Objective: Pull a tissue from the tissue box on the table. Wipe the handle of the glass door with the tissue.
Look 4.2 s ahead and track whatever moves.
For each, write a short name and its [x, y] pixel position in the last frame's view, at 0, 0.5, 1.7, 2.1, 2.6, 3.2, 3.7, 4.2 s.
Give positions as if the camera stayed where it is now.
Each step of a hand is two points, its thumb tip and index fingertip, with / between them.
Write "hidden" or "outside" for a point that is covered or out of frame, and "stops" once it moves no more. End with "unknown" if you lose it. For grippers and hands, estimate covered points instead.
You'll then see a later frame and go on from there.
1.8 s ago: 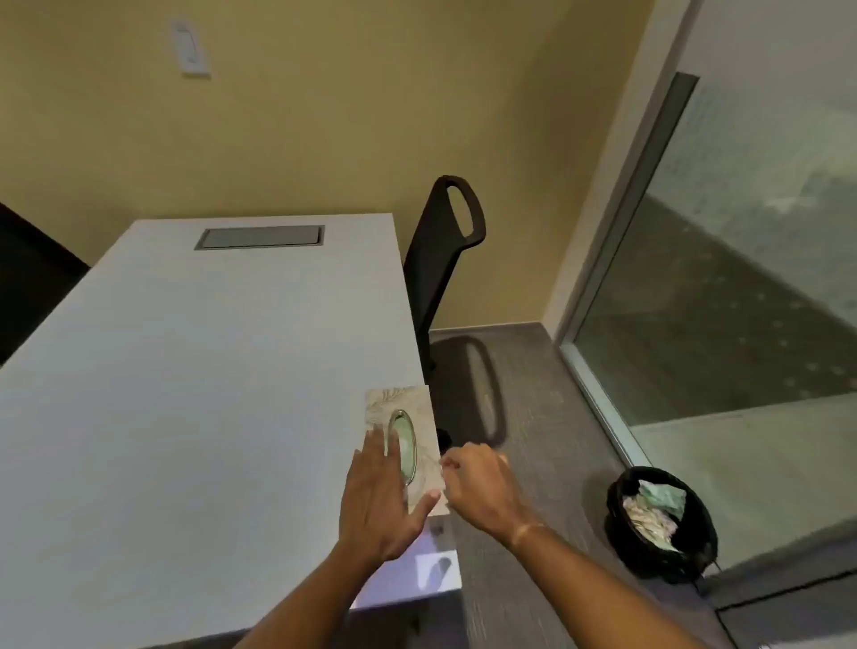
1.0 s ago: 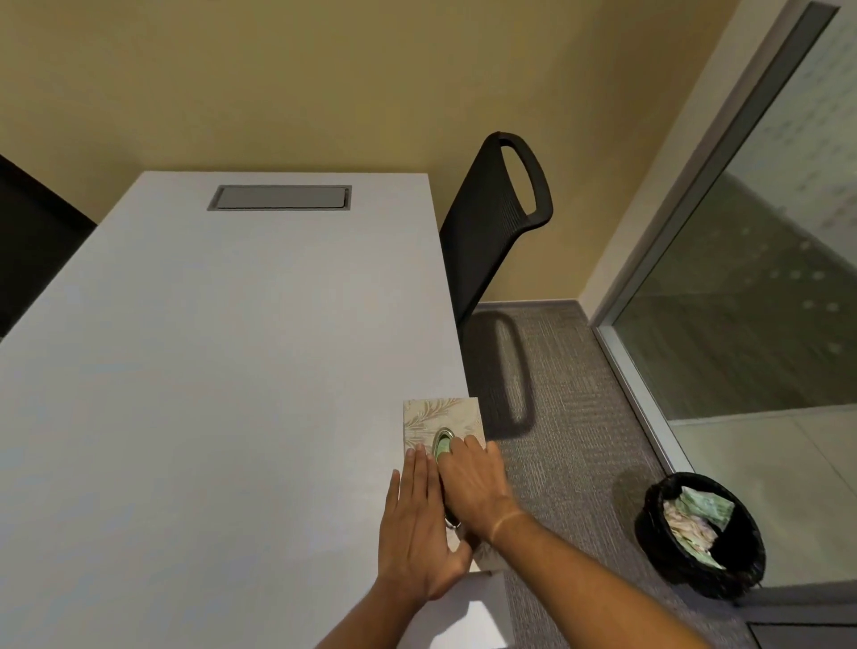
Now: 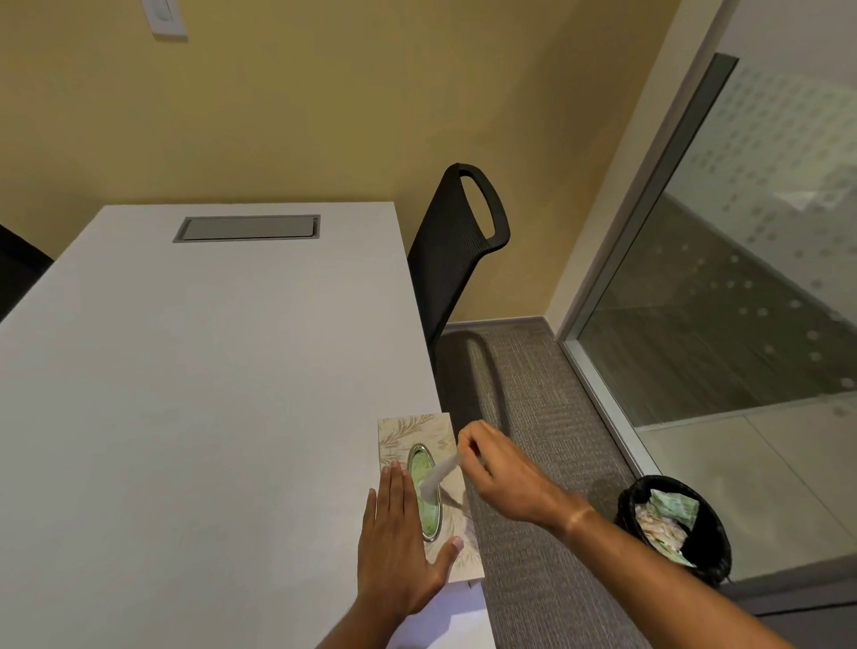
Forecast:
white tissue: [439, 475] [480, 419] [621, 497] [771, 573] outside outside outside outside
left hand: [458, 536]/[406, 470] [459, 535]/[403, 467] [589, 478]/[603, 486] [741, 527]/[755, 540] outside outside outside outside
right hand: [457, 443]/[459, 458] [486, 371]/[479, 391] [619, 479]/[622, 435] [786, 553]/[777, 506] outside outside outside outside

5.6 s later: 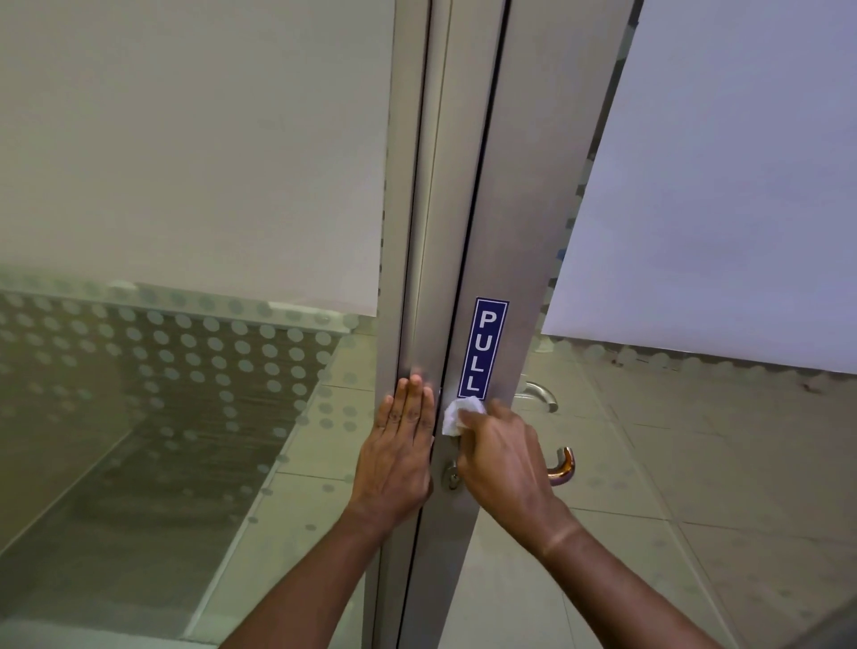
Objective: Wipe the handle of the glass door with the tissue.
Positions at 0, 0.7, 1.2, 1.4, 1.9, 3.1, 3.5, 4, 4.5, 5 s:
white tissue: [461, 415] [450, 425] [485, 466] [505, 465] [519, 472] [566, 446] [570, 463] [575, 484] [507, 446] [476, 430]
right hand: [458, 438]/[451, 419] [453, 433]/[454, 425] [512, 482]/[490, 486] [547, 477]/[514, 484] [579, 500]/[525, 483] [585, 445]/[571, 454] [556, 458]/[559, 477] [583, 481]/[569, 493] [515, 431]/[508, 440] [481, 432]/[474, 422]

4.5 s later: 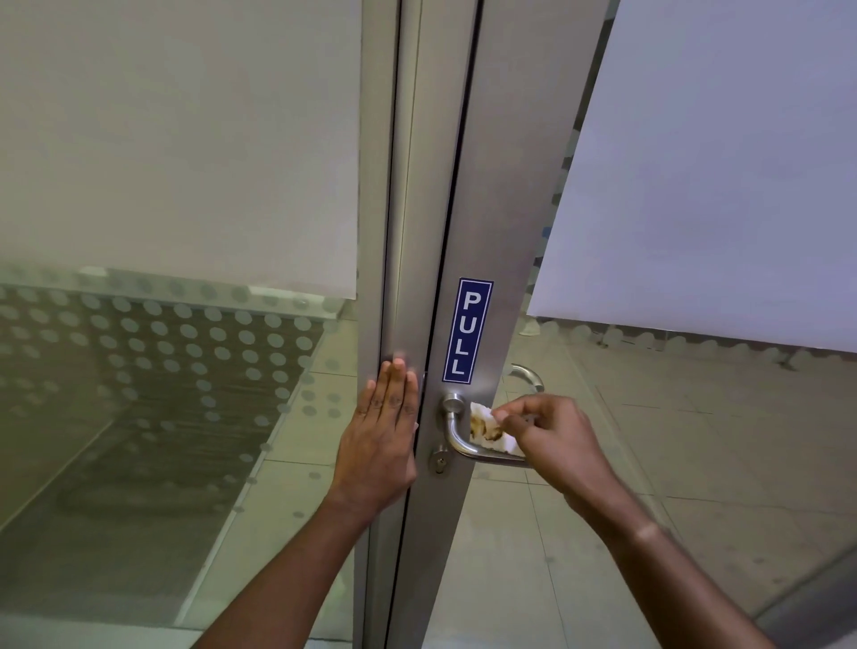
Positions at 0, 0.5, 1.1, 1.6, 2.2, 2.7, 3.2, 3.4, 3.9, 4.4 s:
white tissue: [491, 430] [460, 414] [453, 418] [466, 390] [469, 433] [471, 471] [446, 438] [447, 437] [447, 438] [444, 453]
left hand: [404, 439]/[405, 362] [407, 439]/[406, 363] [407, 437]/[404, 363] [412, 445]/[405, 367] [412, 436]/[405, 366] [406, 436]/[405, 364] [412, 419]/[404, 367] [415, 413]/[405, 366] stops
right hand: [500, 415]/[492, 423] [465, 416]/[459, 406] [453, 421]/[450, 410] [446, 462]/[444, 418] [430, 440]/[433, 412] [465, 469]/[476, 449] [450, 433]/[462, 414] [450, 434]/[462, 418] [445, 434]/[455, 424] [449, 459]/[443, 457]

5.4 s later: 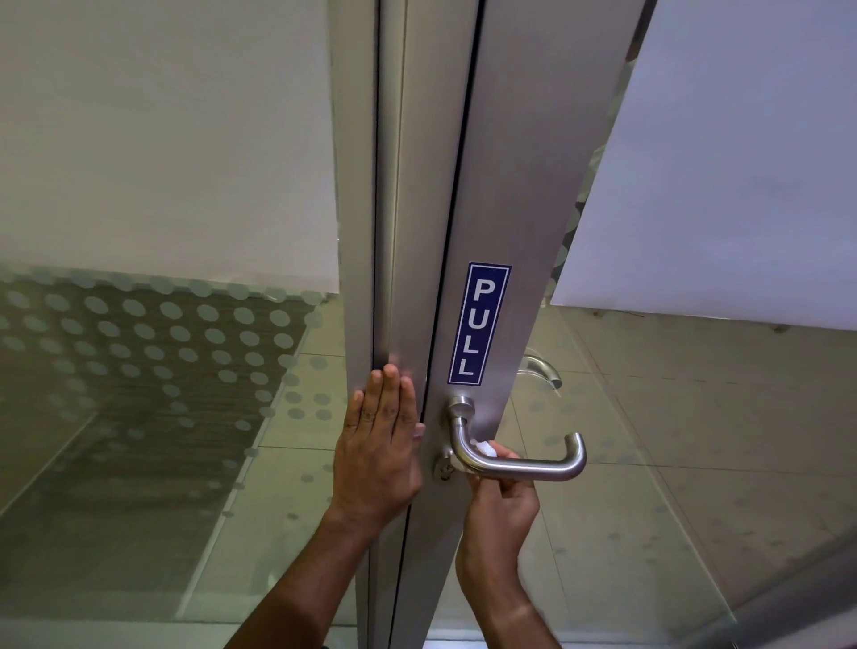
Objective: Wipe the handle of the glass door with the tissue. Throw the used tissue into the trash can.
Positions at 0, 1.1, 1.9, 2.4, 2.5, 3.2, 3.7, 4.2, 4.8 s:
white tissue: [475, 455] hidden hidden hidden [434, 507] [476, 431] [492, 460] [587, 430] [393, 529]
left hand: [414, 421]/[400, 369] [415, 422]/[400, 370] [416, 439]/[400, 364] [420, 433]/[399, 370] [413, 434]/[401, 367] [394, 442]/[402, 368] [396, 441]/[402, 368] [394, 443]/[405, 367] [315, 495]/[322, 412]
right hand: [474, 455]/[479, 443] [487, 419]/[477, 424] [414, 447]/[414, 423] [427, 475]/[408, 477] [436, 508]/[428, 497] [461, 435]/[455, 427] [483, 490]/[479, 458] [592, 454]/[594, 429] [409, 551]/[402, 525]

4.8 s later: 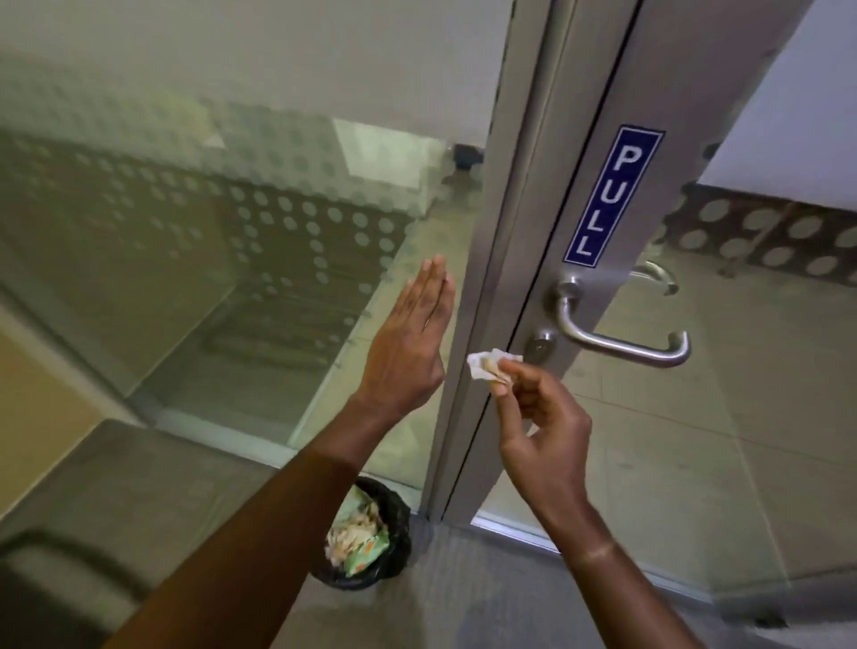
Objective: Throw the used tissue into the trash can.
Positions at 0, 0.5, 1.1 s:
white tissue: [491, 367] [386, 427] [350, 464]
left hand: [426, 337]/[444, 266] [357, 386]/[327, 338] [322, 522]/[295, 483]
right hand: [501, 387]/[500, 364] [397, 438]/[390, 429] [362, 472]/[356, 461]

